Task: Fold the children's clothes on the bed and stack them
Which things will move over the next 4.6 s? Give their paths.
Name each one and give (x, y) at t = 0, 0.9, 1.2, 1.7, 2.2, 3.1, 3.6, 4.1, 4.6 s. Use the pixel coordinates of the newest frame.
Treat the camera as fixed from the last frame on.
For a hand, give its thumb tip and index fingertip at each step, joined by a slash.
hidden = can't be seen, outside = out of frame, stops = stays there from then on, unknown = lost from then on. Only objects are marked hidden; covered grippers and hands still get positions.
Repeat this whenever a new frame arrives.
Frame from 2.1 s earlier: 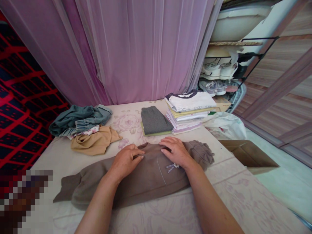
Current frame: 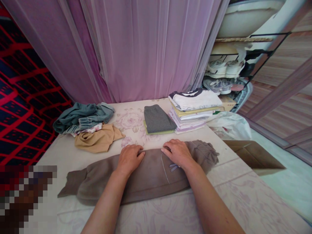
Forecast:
left hand: (144, 153)/(143, 151) (143, 155)/(145, 155) (143, 154)/(144, 152) (163, 165)/(160, 149) (158, 156)/(157, 148) (156, 164)/(154, 161) (157, 156)/(158, 147) (145, 151)/(147, 143) (150, 154)/(146, 154)
right hand: (163, 149)/(164, 148) (187, 147)/(186, 149) (186, 144)/(186, 146) (165, 148)/(164, 141) (176, 143)/(175, 147) (176, 150)/(173, 151) (174, 142)/(173, 142) (163, 145)/(158, 145) (169, 141)/(165, 141)

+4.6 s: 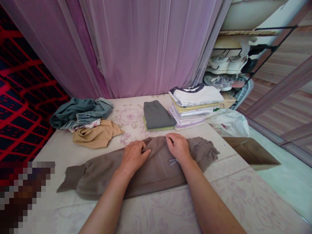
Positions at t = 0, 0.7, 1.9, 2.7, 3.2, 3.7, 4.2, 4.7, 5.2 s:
brown pants with flower decoration: (148, 168) (148, 166) (146, 165) (141, 166) (140, 170) (148, 164) (144, 167) (147, 170) (166, 171)
left hand: (149, 150)/(145, 151) (148, 138)/(153, 137) (116, 153)/(117, 147) (101, 159)/(101, 157) (81, 176)/(83, 172) (81, 165)/(78, 166) (73, 172)/(73, 173) (71, 163)/(73, 163) (129, 157)/(127, 154)
right hand: (168, 138)/(164, 138) (171, 136)/(167, 136) (176, 136)/(172, 136) (134, 167)/(134, 152) unknown

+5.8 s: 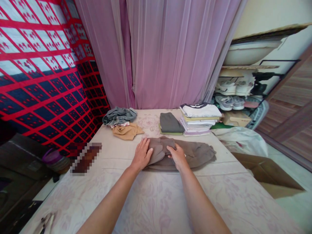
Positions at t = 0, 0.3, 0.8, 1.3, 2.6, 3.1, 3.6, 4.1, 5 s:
left hand: (151, 149)/(150, 141) (159, 160)/(153, 144) (152, 165)/(150, 147) (150, 164)/(147, 150) (147, 157)/(148, 155) (148, 156)/(151, 150) (149, 162)/(150, 150) (147, 170)/(148, 155) (147, 158)/(149, 157)
right hand: (167, 146)/(167, 144) (172, 149)/(173, 144) (177, 143)/(178, 140) (185, 139)/(186, 136) (163, 146)/(167, 142) (163, 148)/(163, 145) (166, 155)/(164, 152) (167, 157)/(164, 155) (166, 153)/(163, 145)

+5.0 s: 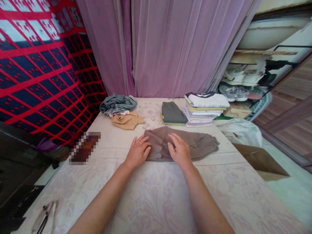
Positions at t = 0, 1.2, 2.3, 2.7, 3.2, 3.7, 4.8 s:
brown pants with flower decoration: (179, 144) (175, 145) (176, 144) (161, 144) (161, 144) (166, 145) (159, 145)
left hand: (149, 148)/(151, 147) (174, 153)/(170, 141) (170, 161)/(171, 158) (150, 134)/(154, 136) (151, 136)/(150, 134) (167, 128)/(166, 126) (149, 142)/(150, 132)
right hand: (168, 144)/(166, 136) (206, 142)/(219, 145) (202, 140)/(220, 134) (172, 143)/(179, 126) (167, 160)/(164, 156) (181, 164)/(176, 155) (173, 149)/(169, 145)

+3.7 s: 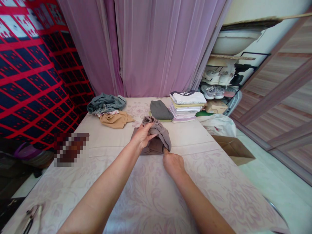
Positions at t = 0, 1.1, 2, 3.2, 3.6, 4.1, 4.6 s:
brown pants with flower decoration: (154, 139) (148, 139) (148, 141) (145, 131) (145, 132) (147, 131) (150, 134)
left hand: (153, 123)/(153, 122) (138, 137)/(138, 128) (133, 136)/(131, 138) (141, 115)/(143, 114) (133, 125)/(129, 125) (140, 127)/(137, 128) (143, 128)/(144, 129)
right hand: (168, 155)/(164, 148) (160, 143)/(157, 139) (162, 136)/(163, 132) (172, 134)/(169, 134) stops

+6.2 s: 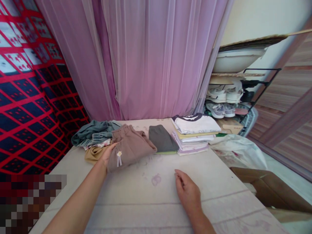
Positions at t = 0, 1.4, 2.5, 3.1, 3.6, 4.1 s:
brown pants with flower decoration: hidden (128, 167) (124, 171) (105, 183) (97, 188) (137, 176)
dark gray folded pants: (162, 139) (161, 138) (143, 134) (113, 164) (113, 171) (116, 171)
right hand: (177, 175)/(173, 169) (156, 148)/(154, 138) (145, 135)/(144, 124) (122, 182)/(110, 164) (112, 195)/(109, 173) (141, 179)/(141, 185)

